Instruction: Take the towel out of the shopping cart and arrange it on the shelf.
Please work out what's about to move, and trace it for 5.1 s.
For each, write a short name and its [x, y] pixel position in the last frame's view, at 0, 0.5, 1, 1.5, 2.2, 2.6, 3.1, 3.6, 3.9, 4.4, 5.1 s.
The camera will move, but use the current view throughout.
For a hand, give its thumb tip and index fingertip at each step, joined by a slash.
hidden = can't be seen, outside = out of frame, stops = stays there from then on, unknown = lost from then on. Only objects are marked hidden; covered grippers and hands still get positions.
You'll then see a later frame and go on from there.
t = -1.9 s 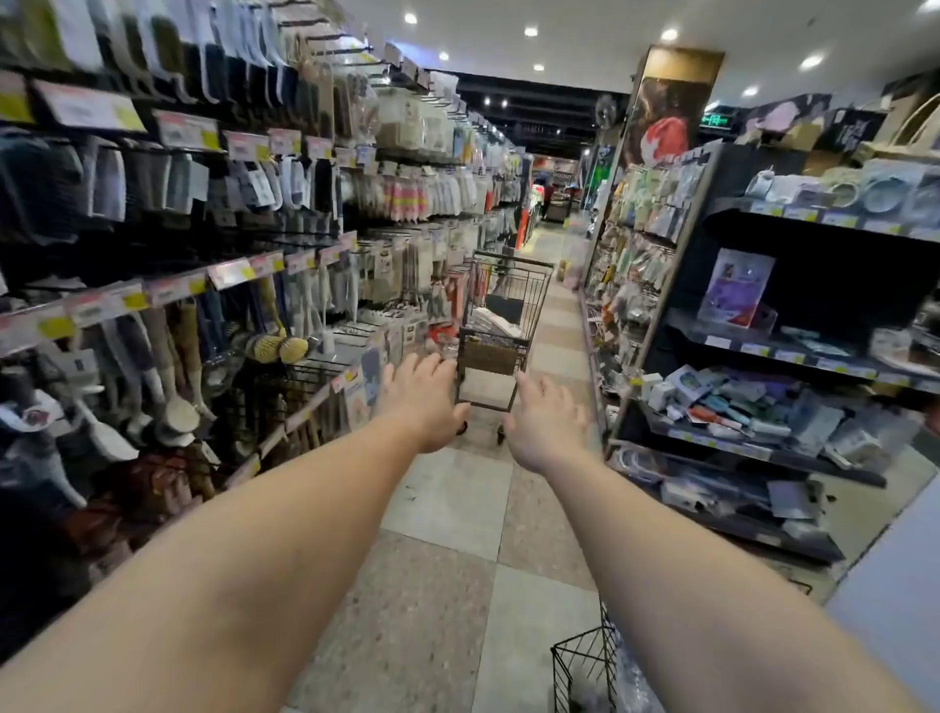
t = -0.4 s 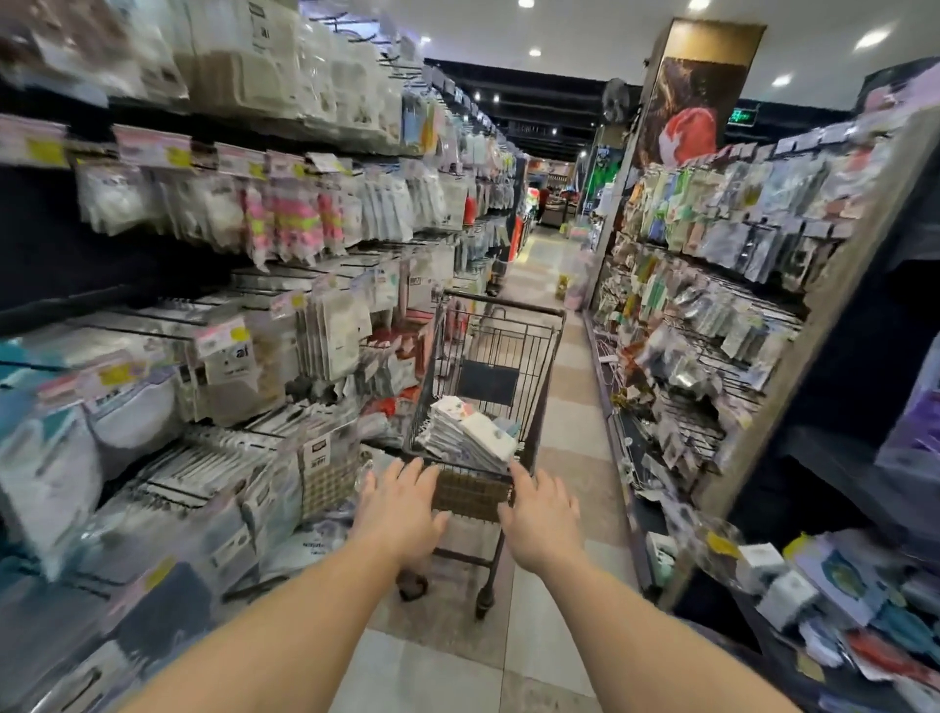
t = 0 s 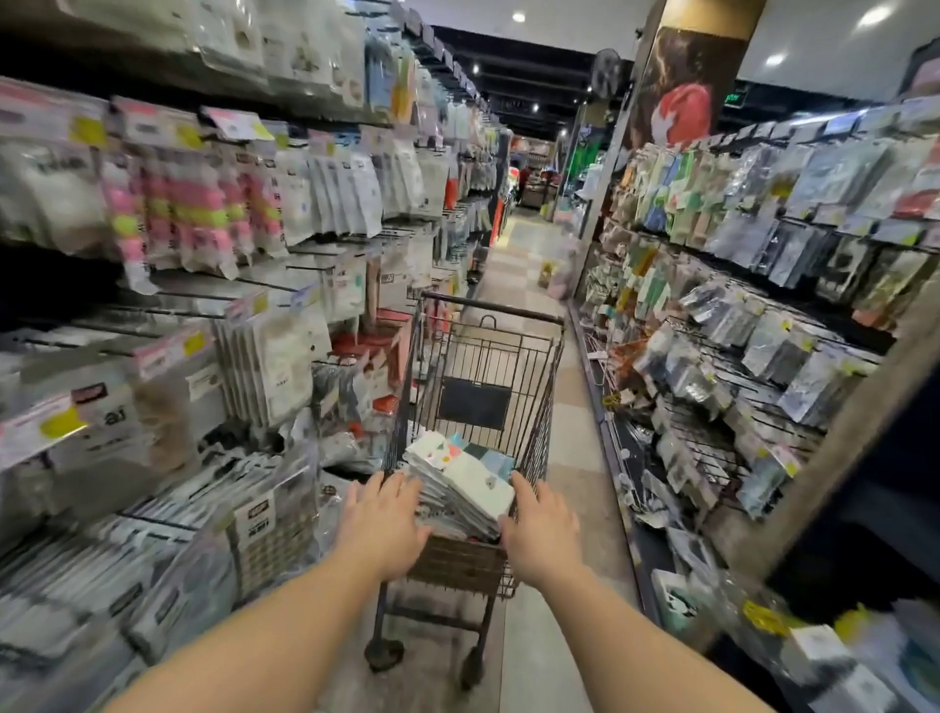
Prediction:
cream towel pack with fish motif: [466, 476] [466, 476] [466, 476] [466, 476] [453, 487] [456, 488] [472, 415] [589, 384] [702, 437] outside outside
lavender towel pack with pink motif: hidden hidden hidden hidden [445, 447] [451, 445] [510, 407] [632, 396] [762, 460] outside outside
left hand: [434, 512]/[419, 464] [445, 460]/[430, 433] [449, 460]/[425, 447] [449, 468]/[430, 474] [440, 485]/[437, 489] [440, 482]/[437, 485] [470, 398]/[464, 402] [589, 361]/[586, 358] [701, 413]/[706, 409] outside outside
right hand: [501, 511]/[516, 467] [488, 459]/[496, 431] [490, 441]/[488, 426] [472, 450]/[472, 442] [454, 443]/[454, 446] [461, 446]/[464, 450] [506, 394]/[500, 398] [632, 381]/[626, 383] [768, 446]/[752, 441] outside outside

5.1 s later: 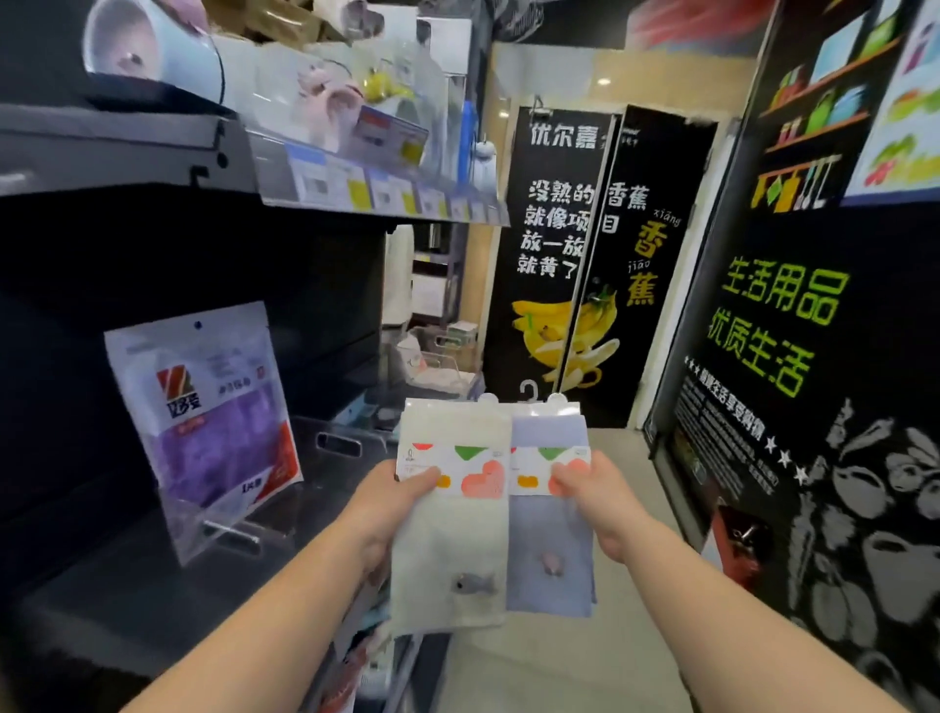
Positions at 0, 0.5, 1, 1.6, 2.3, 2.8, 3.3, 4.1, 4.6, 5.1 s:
cream towel pack with fish motif: [452, 517] [473, 436] [518, 394] [477, 371] [448, 365] [454, 368] [471, 355] [479, 352] [462, 373] [471, 347]
lavender towel pack with pink motif: [551, 512] [552, 429] [593, 383] [547, 349] [494, 327] [464, 344] [447, 355] [439, 362] [436, 365] [475, 352]
left hand: [439, 476]/[445, 474] [465, 398]/[467, 399] [510, 369]/[510, 370] [466, 346]/[465, 347] [436, 343]/[427, 345] [440, 350]/[435, 350] [467, 330]/[447, 344] [488, 326]/[448, 351] [452, 356]/[443, 361] [459, 328]/[453, 331]
right hand: [558, 471]/[547, 468] [568, 395]/[564, 389] [604, 353]/[604, 349] [551, 325]/[548, 323] [488, 305]/[483, 304] [451, 329]/[443, 325] [437, 343]/[425, 337] [428, 353]/[419, 346] [430, 357]/[420, 342] [452, 316]/[448, 325]

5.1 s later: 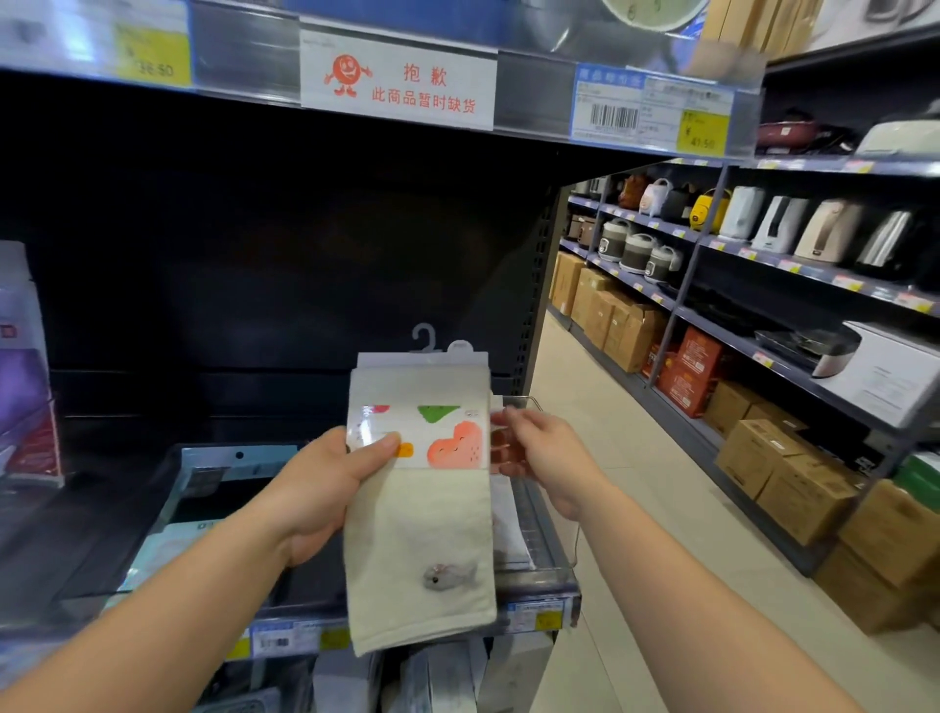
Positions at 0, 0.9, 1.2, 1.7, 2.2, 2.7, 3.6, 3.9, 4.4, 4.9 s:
cream towel pack with fish motif: [421, 503] [475, 465] [472, 471] [470, 472] [474, 461] stops
left hand: [398, 438]/[413, 439] [447, 506]/[436, 474] [456, 515]/[439, 490] [496, 556]/[447, 511] [456, 515]/[432, 471] outside unknown
right hand: [506, 409]/[486, 423] [503, 405]/[504, 396] [499, 421]/[496, 410] [496, 434]/[495, 422] [463, 416]/[486, 379] outside outside outside outside outside

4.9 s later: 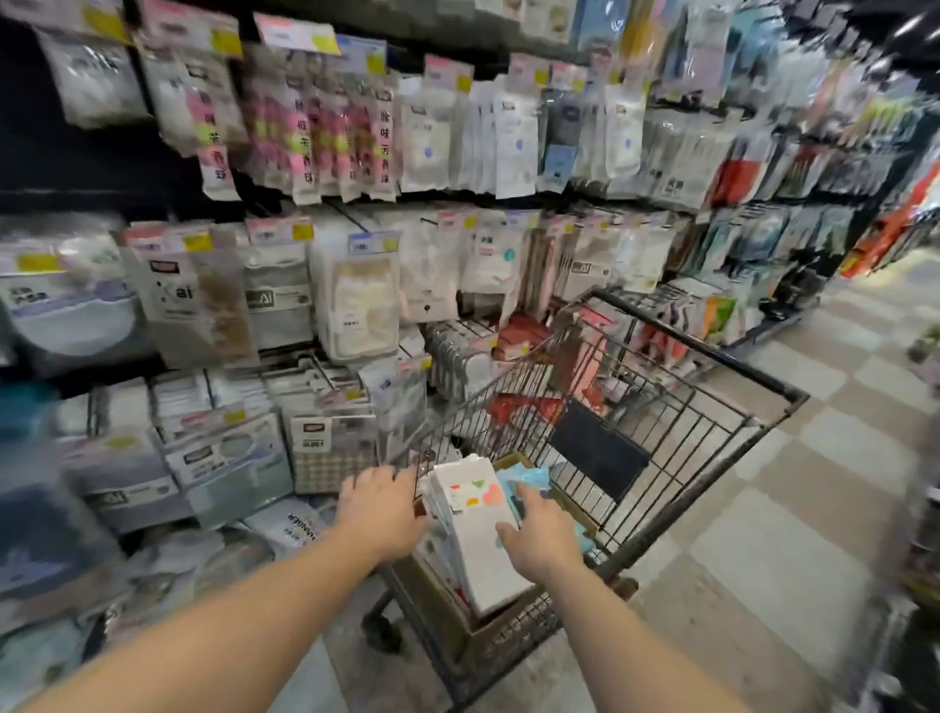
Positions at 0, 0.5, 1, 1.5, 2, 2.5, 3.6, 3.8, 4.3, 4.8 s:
pale pink towel pack with mushroom motif: [482, 529] [482, 529] [482, 529] [470, 532] [445, 510] [499, 440] hidden hidden hidden hidden
peach towel pack with round motif: hidden hidden hidden [488, 487] [501, 507] [572, 485] hidden hidden hidden hidden
left hand: [436, 508]/[412, 467] [450, 494]/[421, 486] [465, 516]/[435, 515] [447, 515]/[435, 525] [439, 491]/[434, 494] [498, 421]/[498, 422] unknown
right hand: [498, 519]/[518, 483] [500, 498]/[508, 492] [502, 507]/[496, 508] [490, 487]/[494, 495] [490, 481]/[487, 490] [600, 467]/[599, 464] unknown

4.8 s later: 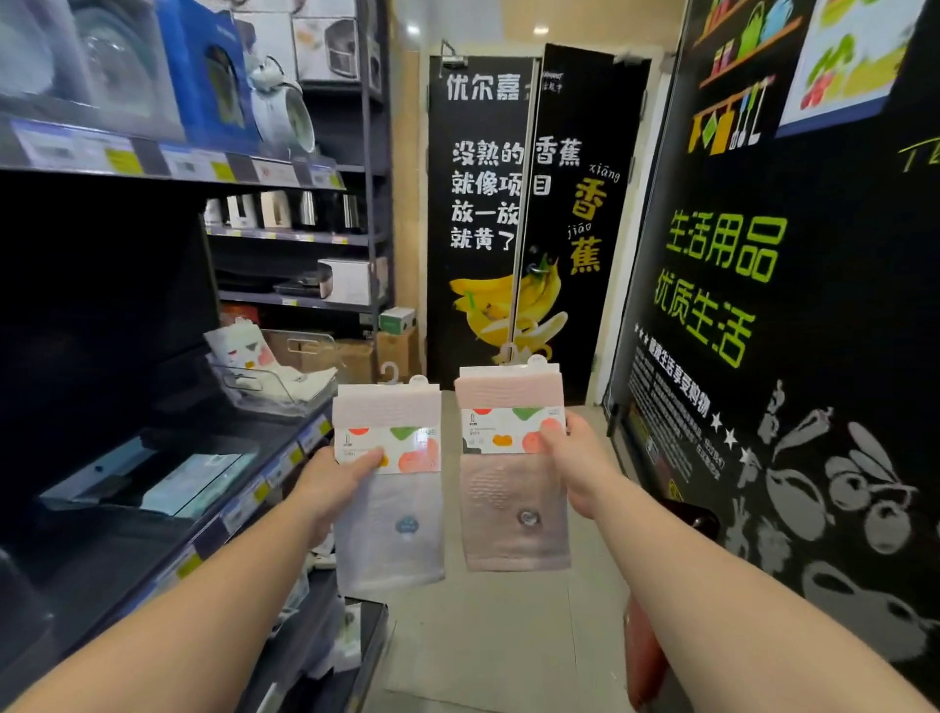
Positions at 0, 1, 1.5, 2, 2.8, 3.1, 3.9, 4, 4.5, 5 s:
pale pink towel pack with mushroom motif: [389, 488] [393, 410] [322, 385] [295, 390] [299, 384] [303, 382] [324, 368] [321, 374] [328, 360] [330, 321]
peach towel pack with round motif: [513, 468] [468, 376] [394, 342] [356, 322] [288, 342] [280, 358] [281, 363] [280, 363] [287, 354] [363, 323]
left hand: [383, 448]/[381, 446] [389, 381]/[381, 388] [307, 357]/[310, 361] [279, 362]/[275, 368] [278, 369]/[274, 376] [286, 368]/[273, 379] [315, 345]/[290, 374] [309, 353]/[288, 380] [318, 339]/[294, 364] [303, 308]/[299, 314]
right hand: [536, 432]/[531, 414] [474, 345]/[467, 341] [394, 311]/[385, 309] [345, 297]/[339, 293] [264, 319]/[257, 323] [264, 347]/[253, 342] [269, 344]/[264, 339] [270, 343]/[264, 341] [273, 346]/[263, 329] [310, 288]/[305, 295]

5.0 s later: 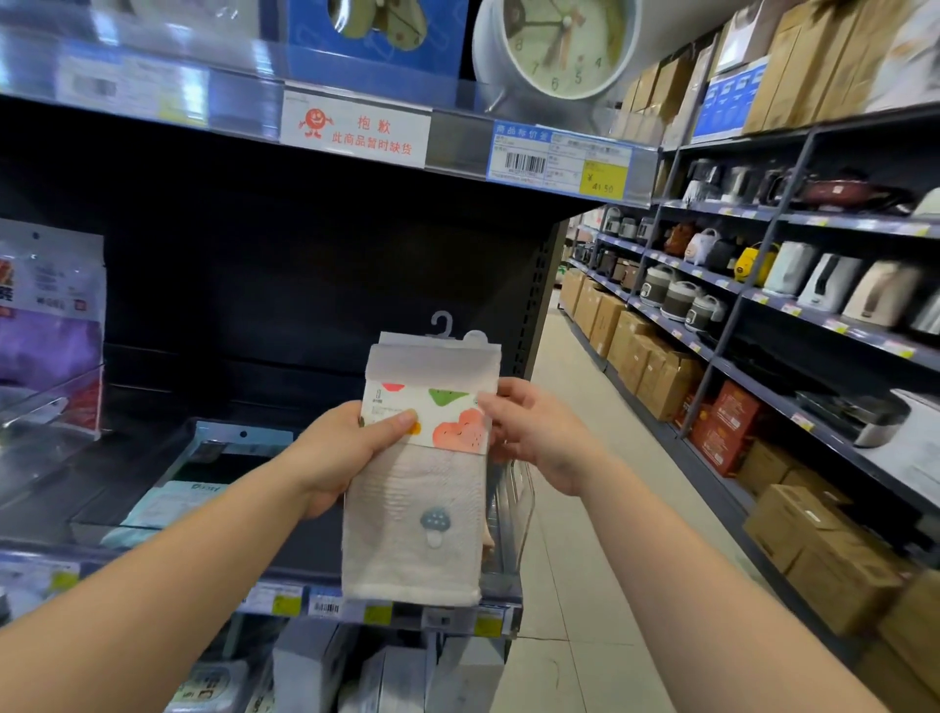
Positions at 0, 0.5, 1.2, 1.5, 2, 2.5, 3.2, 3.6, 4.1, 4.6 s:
pale pink towel pack with mushroom motif: [421, 470] [446, 446] [445, 458] [445, 459] [433, 474] hidden hidden hidden hidden hidden
left hand: [419, 416]/[425, 423] [422, 502]/[414, 488] [408, 497]/[395, 489] [423, 503]/[396, 494] [339, 461]/[313, 439] outside outside outside outside outside
right hand: [474, 393]/[467, 399] [487, 385]/[487, 376] [478, 409]/[492, 393] [480, 413]/[483, 404] [371, 379]/[394, 350] outside outside outside outside outside

